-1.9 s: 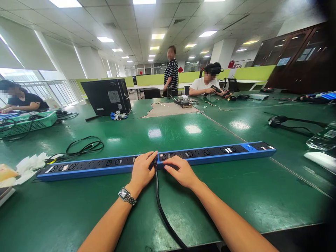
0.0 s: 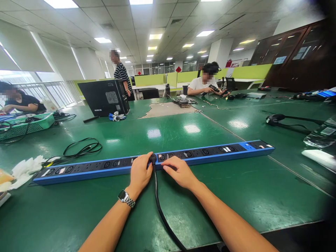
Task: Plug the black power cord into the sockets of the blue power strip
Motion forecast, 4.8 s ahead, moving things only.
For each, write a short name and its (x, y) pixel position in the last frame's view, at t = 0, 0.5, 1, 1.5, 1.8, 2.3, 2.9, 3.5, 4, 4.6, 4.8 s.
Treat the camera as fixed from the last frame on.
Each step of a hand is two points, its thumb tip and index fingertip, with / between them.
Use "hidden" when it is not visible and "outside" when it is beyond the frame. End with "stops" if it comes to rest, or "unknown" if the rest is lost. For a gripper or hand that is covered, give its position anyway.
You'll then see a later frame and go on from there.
black power cord with plug: (153, 160) (153, 159) (153, 159) (153, 159) (153, 159) (153, 159) (153, 159) (149, 158) (150, 158) (160, 163) (161, 165)
left hand: (150, 163)/(153, 153) (149, 163)/(152, 153) (150, 163)/(152, 153) (149, 163)/(152, 154) (149, 162)/(152, 153) (149, 162)/(153, 154) (149, 162)/(152, 153) (148, 160)/(150, 151) (148, 161)/(149, 152) (158, 167)/(157, 157) (159, 167)/(158, 161)
right hand: (165, 167)/(160, 166) (164, 167)/(160, 166) (164, 167)/(160, 166) (164, 167)/(160, 166) (164, 167)/(160, 167) (164, 167)/(160, 166) (164, 167)/(160, 166) (164, 167)/(160, 167) (163, 170)/(160, 166) (159, 175)/(159, 157) (158, 176)/(158, 157)

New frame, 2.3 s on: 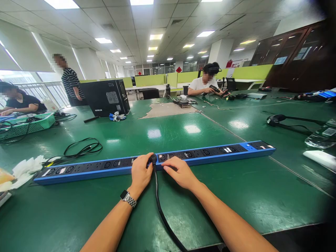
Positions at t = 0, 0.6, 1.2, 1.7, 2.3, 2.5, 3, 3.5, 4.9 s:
black power cord with plug: (153, 160) (153, 159) (150, 158) (150, 159) (161, 164) (162, 165) (168, 161) (188, 152) (183, 156)
left hand: (150, 162)/(153, 154) (150, 162)/(153, 154) (149, 160)/(150, 152) (148, 161)/(150, 152) (158, 167)/(158, 157) (159, 168)/(159, 161) (161, 168)/(161, 159) (155, 164)/(155, 158) (154, 163)/(155, 159)
right hand: (165, 167)/(160, 167) (165, 167)/(161, 167) (165, 167)/(161, 167) (163, 170)/(161, 166) (159, 176)/(160, 158) (159, 177)/(159, 157) (165, 166)/(165, 156) (183, 150)/(186, 145) (179, 156)/(180, 151)

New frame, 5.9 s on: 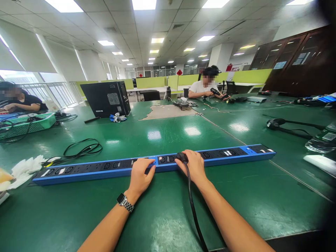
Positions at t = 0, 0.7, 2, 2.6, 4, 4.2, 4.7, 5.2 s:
black power cord with plug: (183, 158) (183, 158) (184, 156) (169, 164) (142, 158) (146, 160) (154, 163) (154, 163)
right hand: (177, 159)/(181, 155) (177, 159)/(181, 155) (177, 155)/(181, 151) (165, 167)/(167, 159) (166, 168)/(163, 162) (166, 167)/(164, 163) (166, 168)/(164, 165) (165, 167)/(163, 166)

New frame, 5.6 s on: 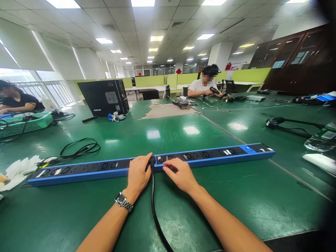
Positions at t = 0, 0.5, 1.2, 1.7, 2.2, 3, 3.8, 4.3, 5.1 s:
black power cord with plug: (152, 161) (152, 161) (152, 161) (149, 160) (159, 166) (183, 156) (183, 154) (183, 154) (181, 156)
left hand: (149, 164)/(152, 154) (148, 164)/(152, 155) (148, 164)/(152, 155) (147, 163)/(151, 154) (156, 169)/(155, 161) (153, 166)/(153, 159) (153, 166)/(155, 163) stops
right hand: (165, 167)/(162, 166) (164, 168)/(162, 166) (164, 167)/(162, 166) (164, 168)/(162, 167) (160, 175)/(160, 158) (180, 155)/(179, 154) (182, 154)/(180, 153) (183, 152)/(181, 150) (178, 156)/(178, 153)

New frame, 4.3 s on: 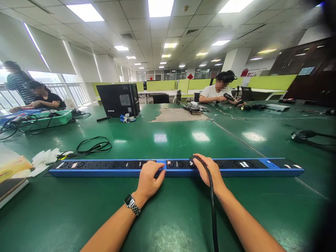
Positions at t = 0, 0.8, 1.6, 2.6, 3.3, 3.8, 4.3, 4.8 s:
black power cord with plug: (195, 160) (192, 163) (192, 163) (179, 170) (165, 169) (157, 163) (163, 166) (162, 164)
left hand: (163, 170)/(165, 167) (164, 170)/(166, 167) (164, 171)/(166, 168) (166, 174)/(168, 164) (163, 170)/(164, 162) (157, 164)/(158, 157) (160, 168)/(165, 159) (160, 168)/(163, 157)
right hand: (195, 159)/(192, 156) (189, 162)/(189, 160) (188, 164)/(192, 161) (176, 172)/(178, 167) (174, 175)/(176, 165) (181, 168)/(181, 165) stops

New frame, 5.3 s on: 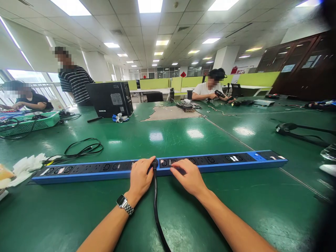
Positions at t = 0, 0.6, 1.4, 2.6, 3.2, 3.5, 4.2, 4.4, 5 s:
black power cord with plug: (155, 164) (155, 164) (190, 158) (187, 160) (185, 161) (185, 161) (185, 161) (185, 161) (169, 173)
left hand: (151, 167)/(155, 157) (152, 168)/(154, 158) (162, 174)/(161, 161) (159, 173)/(160, 163) (159, 173)/(160, 163) (159, 173)/(160, 163) (159, 173)/(161, 163) (159, 174)/(161, 163) (163, 177)/(162, 164)
right hand: (172, 168)/(171, 168) (170, 171)/(170, 166) (184, 159)/(187, 153) (183, 161)/(184, 156) (181, 163)/(185, 158) (181, 162)/(184, 158) (181, 161)/(183, 159) (180, 161)/(183, 159) (167, 176)/(168, 169)

